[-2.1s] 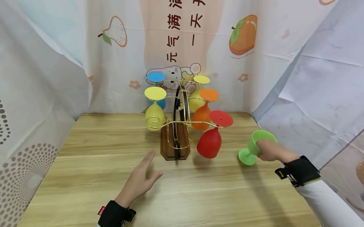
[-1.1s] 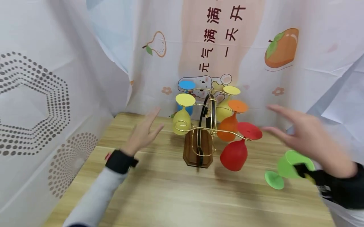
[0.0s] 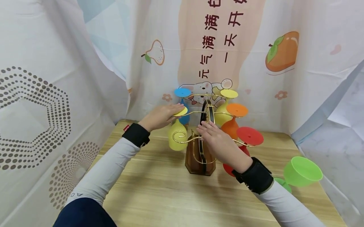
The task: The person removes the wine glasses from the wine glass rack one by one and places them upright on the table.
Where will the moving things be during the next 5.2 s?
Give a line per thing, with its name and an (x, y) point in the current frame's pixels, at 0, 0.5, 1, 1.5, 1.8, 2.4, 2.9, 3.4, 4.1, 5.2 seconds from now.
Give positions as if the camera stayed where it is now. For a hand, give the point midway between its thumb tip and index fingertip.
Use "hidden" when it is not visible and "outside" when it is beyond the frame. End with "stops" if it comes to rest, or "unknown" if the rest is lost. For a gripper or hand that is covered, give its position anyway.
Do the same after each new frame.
yellow plastic wine glass: (178, 132) (186, 125) (164, 133) (174, 166) (201, 177) (275, 189) (317, 200) (333, 198) stops
left hand: (186, 113) (194, 104) (158, 112) (149, 155) (172, 165) (173, 160) (159, 156) (161, 128) (191, 93) (183, 89)
right hand: (202, 135) (203, 137) (203, 137) (217, 165) (209, 190) (274, 209) (319, 215) unknown

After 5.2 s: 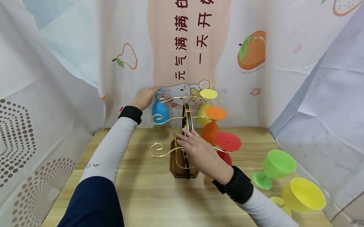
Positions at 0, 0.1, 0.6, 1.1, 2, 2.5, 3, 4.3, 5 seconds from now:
blue plastic wine glass: (160, 110) (157, 111) (144, 141) (167, 179) (233, 182) (264, 187) (267, 186) (262, 192) (262, 192)
red plastic wine glass: (225, 156) (225, 156) (225, 156) (225, 156) (225, 156) (225, 156) (225, 156) (212, 167) (223, 151)
left hand: (159, 91) (156, 93) (136, 122) (147, 162) (177, 182) (166, 179) (179, 175) (201, 128) (200, 129)
right hand: (183, 146) (184, 145) (181, 146) (192, 188) (241, 191) (268, 202) (268, 193) (220, 144) (235, 129)

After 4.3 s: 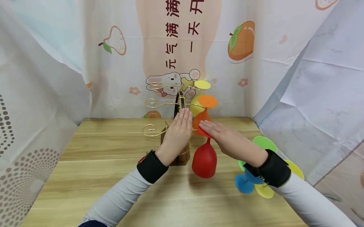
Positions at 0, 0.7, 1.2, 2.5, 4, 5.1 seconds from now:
red plastic wine glass: (205, 156) (216, 140) (223, 175) (165, 181) (95, 148) (95, 148)
orange plastic wine glass: (203, 117) (203, 117) (203, 117) (203, 117) (203, 117) (205, 126)
left hand: (193, 119) (192, 120) (195, 122) (168, 186) (126, 117) (190, 117)
right hand: (212, 134) (226, 119) (243, 152) (196, 172) (231, 108) (207, 107)

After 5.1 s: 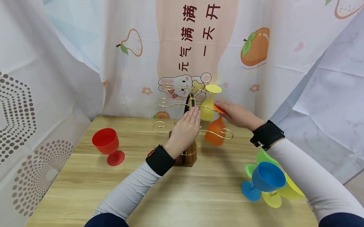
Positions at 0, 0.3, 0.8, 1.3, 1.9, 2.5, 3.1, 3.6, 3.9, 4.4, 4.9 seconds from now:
orange plastic wine glass: (216, 128) (210, 130) (212, 116) (233, 134) (209, 180) (168, 179) (92, 160) (85, 162) (83, 162) (86, 164) (86, 164)
left hand: (204, 118) (204, 119) (204, 120) (203, 120) (194, 187) (158, 176) (96, 154) (93, 153) (91, 154) (103, 132) (208, 131)
right hand: (220, 109) (213, 108) (220, 96) (244, 114) (235, 162) (198, 166) (202, 166) (213, 164) (216, 162) (253, 115) (221, 93)

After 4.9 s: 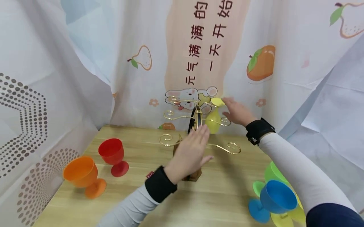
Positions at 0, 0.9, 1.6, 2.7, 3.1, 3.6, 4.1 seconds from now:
yellow plastic wine glass: (213, 119) (214, 122) (222, 116) (201, 188) (185, 184) (175, 189) (109, 170)
left hand: (214, 144) (209, 139) (205, 145) (181, 184) (182, 201) (180, 198) (114, 187)
right hand: (227, 106) (223, 104) (228, 100) (227, 170) (212, 174) (201, 178) (217, 180)

